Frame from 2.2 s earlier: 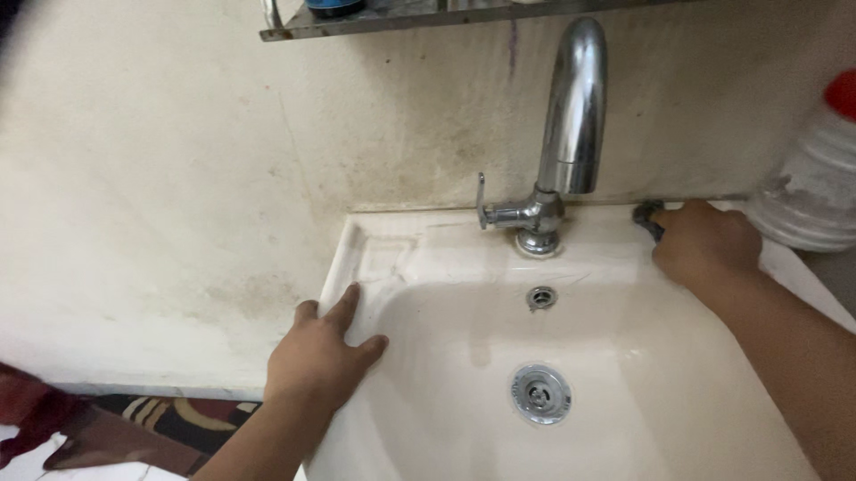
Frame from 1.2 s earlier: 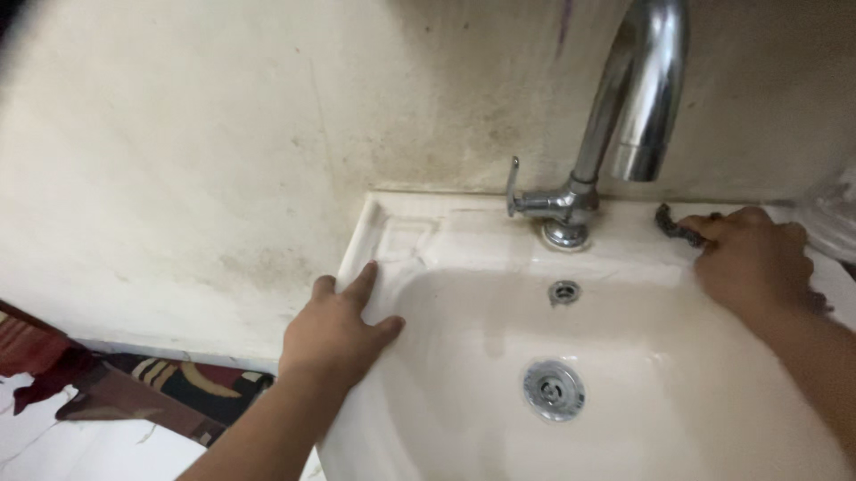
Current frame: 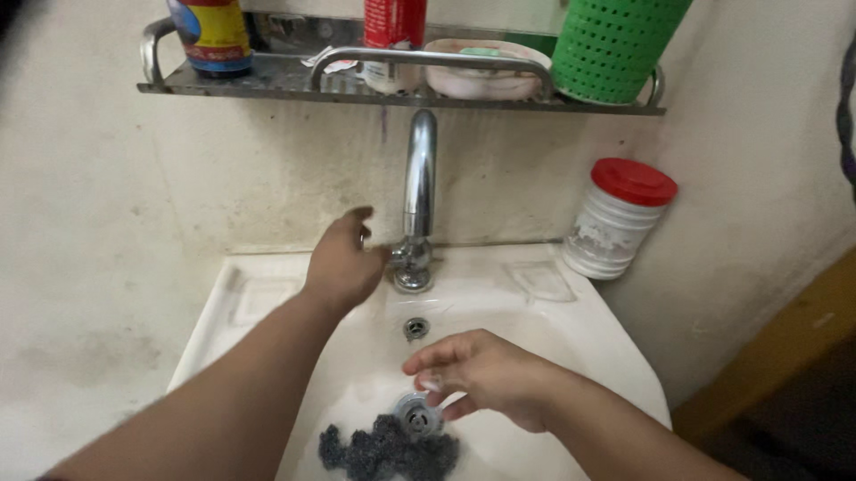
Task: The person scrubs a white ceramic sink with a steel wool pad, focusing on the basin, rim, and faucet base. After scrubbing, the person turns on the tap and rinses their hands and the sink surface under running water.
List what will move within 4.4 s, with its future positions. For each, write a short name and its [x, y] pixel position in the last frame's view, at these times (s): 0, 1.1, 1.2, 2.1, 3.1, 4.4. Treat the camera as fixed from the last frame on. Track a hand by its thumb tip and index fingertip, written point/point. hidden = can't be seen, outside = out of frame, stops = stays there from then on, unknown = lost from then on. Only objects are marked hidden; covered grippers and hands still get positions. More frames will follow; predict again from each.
chrome tap lever handle: [364, 237] [371, 259] stops
left hand: [388, 249]/[368, 206] [408, 256]/[443, 263] [405, 246]/[441, 258] [446, 264]/[447, 276] [420, 275]/[434, 276] [400, 248]/[406, 242]
right hand: [423, 380]/[410, 376] [420, 288]/[405, 259] [427, 271]/[411, 253] [423, 309]/[406, 289] [427, 334]/[416, 329] [443, 271]/[426, 258]

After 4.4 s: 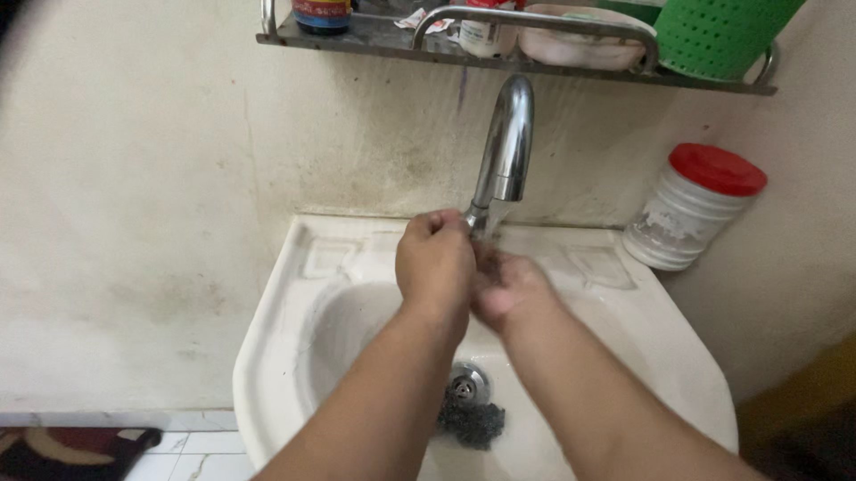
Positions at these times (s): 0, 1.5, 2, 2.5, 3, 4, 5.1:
left hand: [454, 223]/[457, 218] [474, 244]/[486, 254] [483, 249]/[494, 257] [465, 250]/[486, 262] [461, 250]/[486, 265] [474, 270]/[492, 280] [456, 243]/[476, 252]
right hand: [485, 251]/[468, 238] [506, 260]/[493, 249] [469, 139]/[521, 86] [503, 258]/[482, 253] [503, 266]/[476, 254] [503, 273]/[469, 271] [497, 237]/[479, 246]

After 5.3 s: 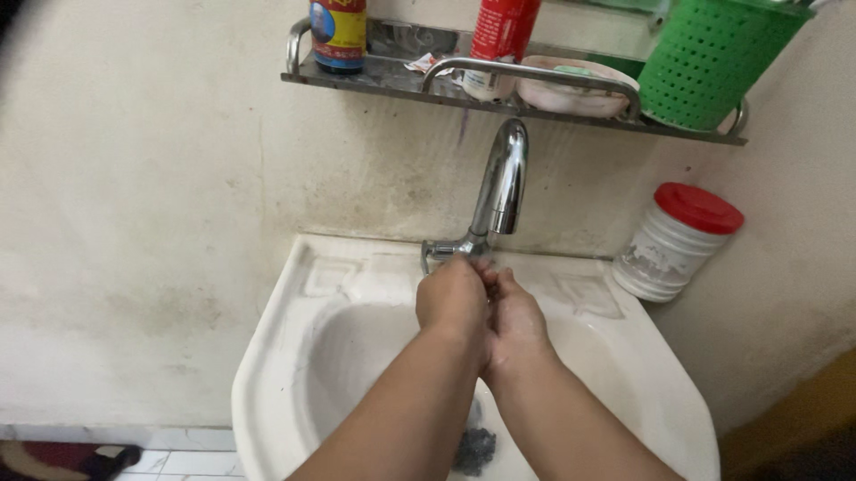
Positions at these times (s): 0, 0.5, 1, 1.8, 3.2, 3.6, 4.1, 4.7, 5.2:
left hand: [461, 259]/[487, 270] [460, 259]/[487, 270] [467, 263]/[482, 277] [450, 270]/[481, 288] [458, 266]/[482, 283] [470, 269]/[486, 276] [476, 264]/[494, 266] [468, 260]/[477, 278] [473, 257]/[483, 268]
right hand: [509, 274]/[484, 269] [506, 273]/[477, 261] [493, 284]/[471, 274] [495, 283]/[469, 284] [495, 277]/[468, 270] [499, 289]/[475, 278] [475, 190]/[484, 198] [484, 267]/[457, 267] [489, 265]/[466, 260]

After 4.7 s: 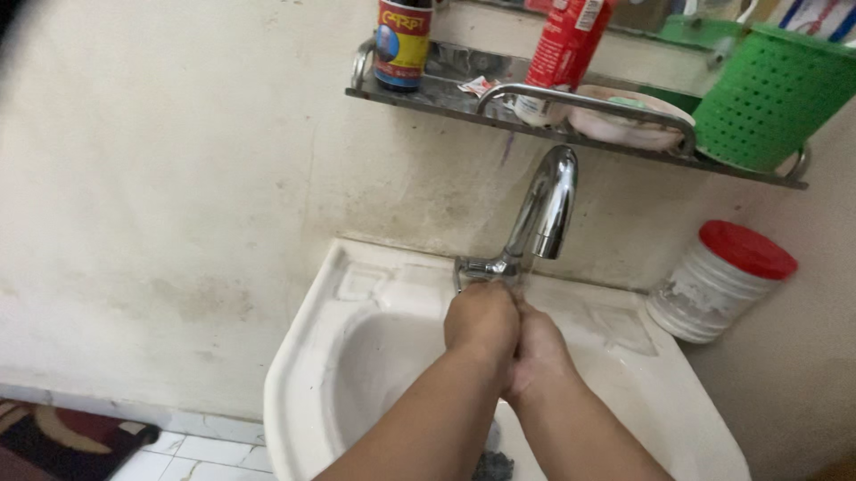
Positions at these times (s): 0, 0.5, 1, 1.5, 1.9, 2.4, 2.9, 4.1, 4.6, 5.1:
left hand: [497, 281]/[503, 299] [502, 278]/[510, 290] [509, 281]/[517, 292] [511, 285]/[516, 296] [514, 291]/[522, 303] [451, 309]/[470, 310] [460, 321]/[480, 326] [479, 292]/[490, 308] [478, 297]/[485, 316] [474, 301]/[482, 317]
right hand: [511, 289]/[484, 286] [517, 287]/[493, 280] [516, 283]/[496, 276] [519, 294]/[498, 288] [528, 302]/[508, 294] [540, 279]/[511, 267] [476, 340]/[477, 319] [505, 299]/[473, 297] [499, 302]/[467, 302] [495, 308]/[466, 309]

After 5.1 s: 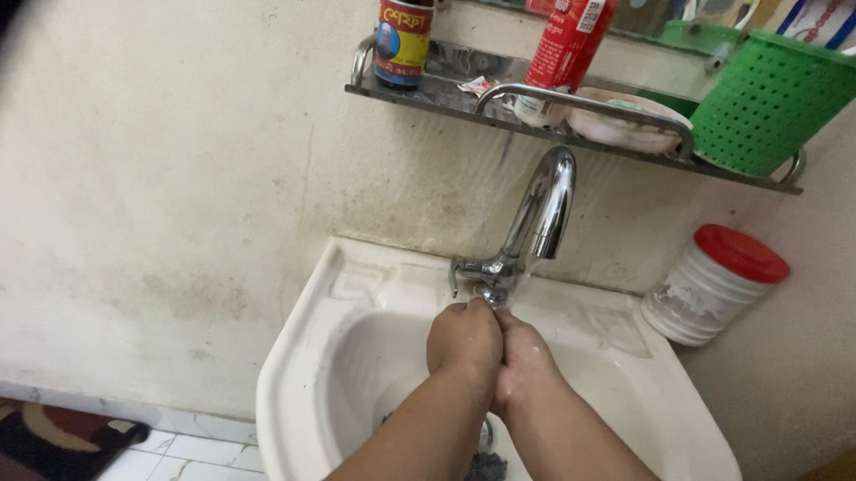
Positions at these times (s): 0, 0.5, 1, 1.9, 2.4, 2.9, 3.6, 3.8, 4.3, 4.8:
left hand: [476, 300]/[483, 317] [484, 291]/[490, 309] [462, 293]/[480, 313] [489, 292]/[497, 309] [499, 299]/[512, 305] [484, 307]/[515, 326] [487, 273]/[502, 297] [489, 278]/[504, 299] [493, 322]/[506, 328] [469, 314]/[496, 325]
right hand: [497, 308]/[467, 308] [500, 302]/[475, 297] [495, 317]/[479, 308] [507, 310]/[485, 302] [579, 175]/[549, 178] [521, 326]/[490, 321] [523, 303]/[486, 286] [521, 305]/[485, 293] [554, 164]/[533, 175] [516, 316]/[494, 323]

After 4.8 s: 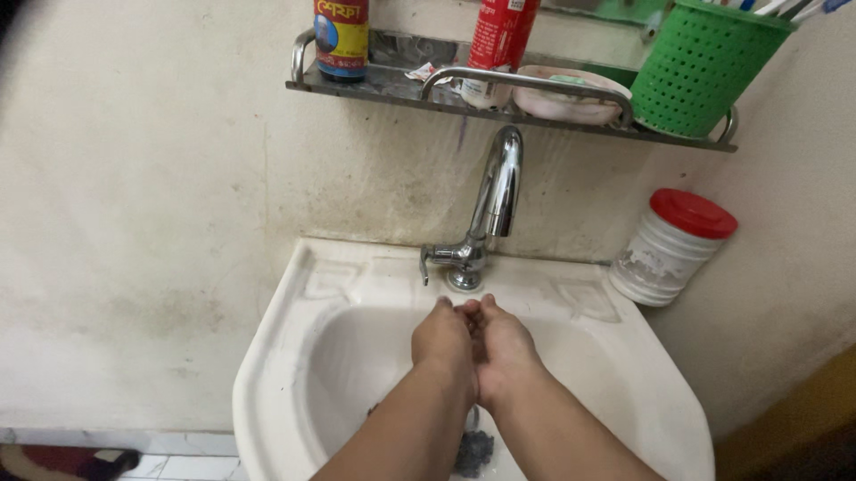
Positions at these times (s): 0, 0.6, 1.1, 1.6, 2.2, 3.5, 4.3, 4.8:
left hand: [443, 298]/[469, 306] [431, 282]/[456, 284] [435, 300]/[464, 310] [421, 319]/[444, 337] [398, 313]/[405, 317] [336, 295]/[343, 280] [357, 343]/[329, 286] [373, 335]/[364, 257]
right hand: [489, 294]/[467, 304] [500, 301]/[477, 297] [489, 317]/[473, 317] [499, 306]/[485, 303] [431, 295]/[438, 278] [387, 363]/[371, 343] [463, 370]/[453, 377] [480, 386]/[467, 400]

